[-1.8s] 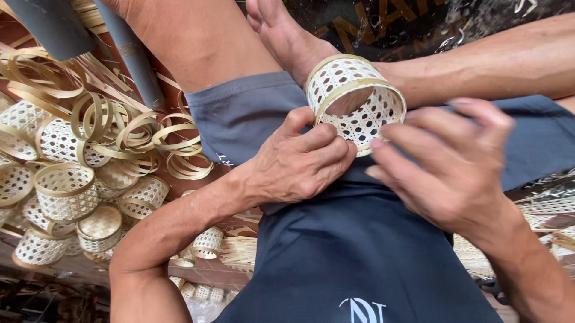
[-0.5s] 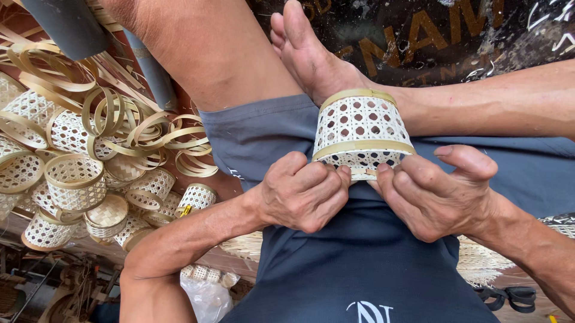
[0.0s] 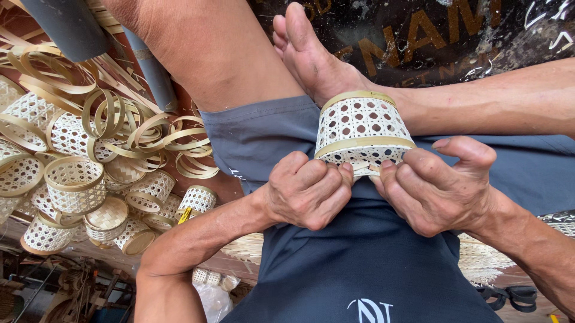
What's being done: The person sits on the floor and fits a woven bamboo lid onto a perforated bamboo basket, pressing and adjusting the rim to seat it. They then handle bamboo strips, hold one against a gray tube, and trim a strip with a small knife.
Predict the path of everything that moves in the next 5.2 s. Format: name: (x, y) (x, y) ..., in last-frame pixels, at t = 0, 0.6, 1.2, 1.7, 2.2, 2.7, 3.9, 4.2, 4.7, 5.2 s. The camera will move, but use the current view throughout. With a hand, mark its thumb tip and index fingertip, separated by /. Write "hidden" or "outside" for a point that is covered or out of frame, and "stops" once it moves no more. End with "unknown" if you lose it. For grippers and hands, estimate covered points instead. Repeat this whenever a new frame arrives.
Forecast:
perforated cylindrical bamboo basket: (363, 135) (365, 136) (363, 135) (364, 137) (366, 136) (365, 136) (358, 138) (363, 138) (360, 155) (357, 141)
left hand: (345, 174)/(344, 170) (340, 180)/(345, 174) (345, 173)/(344, 170) (345, 172)/(343, 172) (339, 191)/(344, 177) (335, 195)/(347, 181) (298, 180)/(320, 162) (310, 185)/(321, 171) (355, 199)/(349, 164) (337, 122)/(334, 98)
right hand: (388, 175)/(393, 173) (386, 174)/(390, 172) (382, 174)/(388, 172) (382, 175)/(387, 171) (386, 187)/(370, 165) (382, 185)/(370, 171) (374, 200)/(363, 190) (379, 196)/(368, 184) (406, 147)/(402, 120) (375, 114)/(402, 128)

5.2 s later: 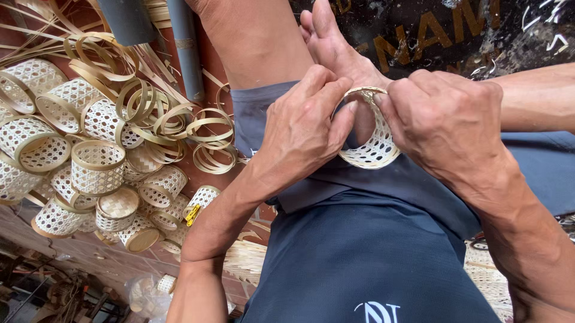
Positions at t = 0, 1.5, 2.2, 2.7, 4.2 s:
perforated cylindrical bamboo basket: (369, 127) (392, 79) (428, 36) (425, 48) (418, 55)
left hand: (350, 108)/(349, 85) (383, 58)/(395, 43) outside (429, 12)/outside (422, 23)/(419, 6)
right hand: (386, 103)/(412, 114) (431, 81)/(440, 64) (477, 8)/outside (452, 5)/outside (449, 52)/(465, 45)

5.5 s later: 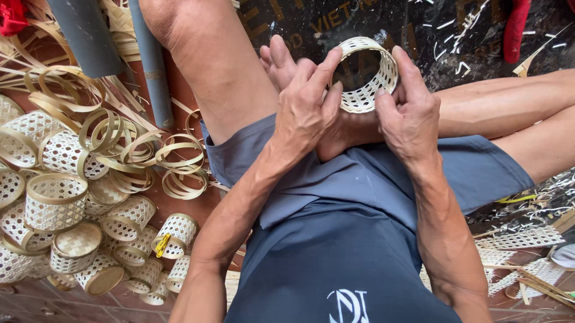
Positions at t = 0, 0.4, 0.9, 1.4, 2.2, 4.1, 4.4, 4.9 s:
perforated cylindrical bamboo basket: (362, 74) (359, 80) (359, 84) (364, 92) (362, 88) (362, 75) (362, 70) (359, 70)
round woven bamboo lid: hidden hidden hidden hidden hidden outside (365, 83) (359, 79)
left hand: (337, 87)/(338, 50) (327, 71)/(343, 52) (344, 91)/(350, 58) (350, 98)/(363, 83) (354, 72)/(363, 26) (332, 77)/(333, 61) (327, 74)/(329, 56) (327, 72)/(330, 53)
right hand: (381, 92)/(400, 48) (376, 71)/(385, 55) (380, 74)/(384, 58) (390, 91)/(395, 79) (360, 65)/(365, 59) outside (394, 94)/(403, 74) (385, 88)/(391, 73)

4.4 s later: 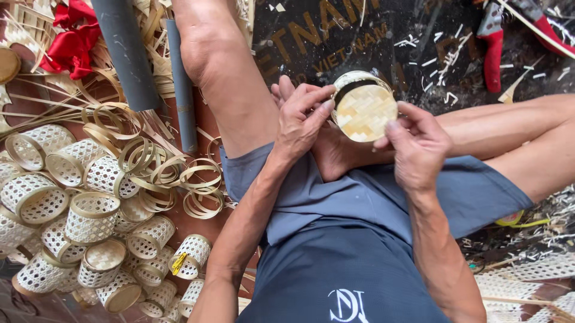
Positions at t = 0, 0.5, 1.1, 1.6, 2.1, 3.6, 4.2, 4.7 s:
perforated cylindrical bamboo basket: (362, 101) (359, 102) (360, 105) (362, 101) (358, 99) (351, 104) (348, 106) (354, 105)
round woven bamboo lid: (366, 113) (360, 109) (362, 109) (362, 102) (358, 101) (351, 107) (348, 109) (354, 111)
left hand: (331, 105)/(332, 90) (330, 103)/(333, 88) (331, 105)/(335, 85) (335, 116)/(334, 86) (348, 129)/(330, 80) (358, 127)/(335, 80) (339, 112)/(327, 83) (335, 112)/(322, 81)
right hand: (392, 122)/(399, 105) (384, 117)/(389, 104) (385, 118)/(391, 105) (384, 106)/(395, 93) (376, 106)/(385, 86) (367, 121)/(377, 91) (365, 112)/(370, 91) (377, 111)/(384, 86)

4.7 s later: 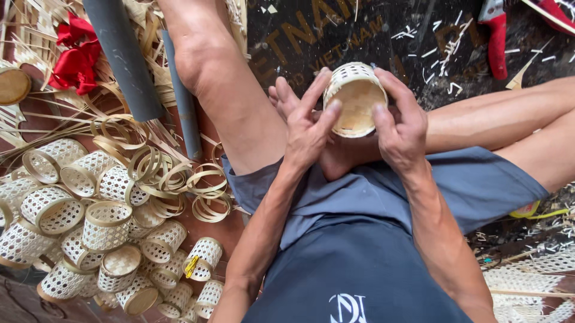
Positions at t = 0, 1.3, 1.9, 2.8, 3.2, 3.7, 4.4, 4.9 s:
perforated cylindrical bamboo basket: (355, 100) (384, 78) (387, 73) (389, 74) (368, 77) (362, 89) (363, 87) (367, 94)
round woven bamboo lid: (356, 106) (383, 71) (385, 66) (375, 72) (370, 75) (362, 89) (363, 88) (377, 92)
left hand: (336, 108)/(322, 76) (359, 91)/(354, 64) (363, 81)/(359, 57) (326, 76)/(341, 54) (334, 85)/(333, 67) (354, 76)/(347, 49) (357, 66)/(358, 41) (324, 93)/(330, 75)
right hand: (379, 104)/(384, 78) (371, 113)/(374, 70) (375, 104)/(381, 89) (367, 118)/(372, 101) (392, 70)/(377, 72) (366, 71)/(368, 51) (374, 64)/(368, 47) (397, 76)/(395, 53)

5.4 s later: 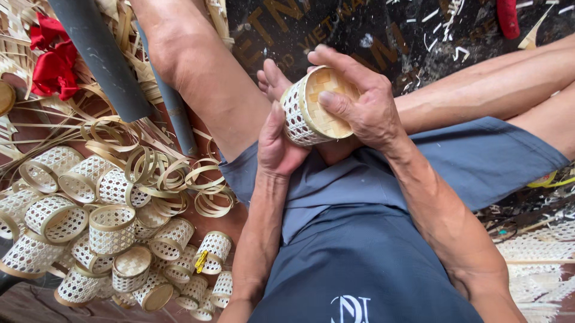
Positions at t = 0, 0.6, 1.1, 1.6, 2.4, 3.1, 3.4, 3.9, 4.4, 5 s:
perforated cylindrical bamboo basket: (319, 107) (311, 123) (328, 121) (368, 55) (367, 53) (366, 58) (368, 57) (374, 59) (371, 72) (372, 76)
round woven bamboo lid: (332, 102) (327, 120) (333, 123) (369, 57) (369, 55) (367, 61) (369, 60) (375, 62) (375, 78) (373, 81)
left hand: (275, 109)/(278, 72) (277, 138)/(280, 77) (284, 113)/(273, 68) (333, 60)/(325, 30) (330, 73)/(300, 43) (323, 42)/(271, 29) (323, 46)/(322, 3) (330, 61)/(312, 15) (356, 80)/(337, 47) (368, 63)/(371, 37)
right hand: (321, 98)/(324, 52) (318, 112)/(318, 73) (330, 100)/(320, 76) (393, 50)/(402, 16) (401, 68)/(418, 22) (420, 35)/outside (427, 22)/outside (444, 31)/outside (399, 65)/(415, 39) (386, 58)/(386, 35)

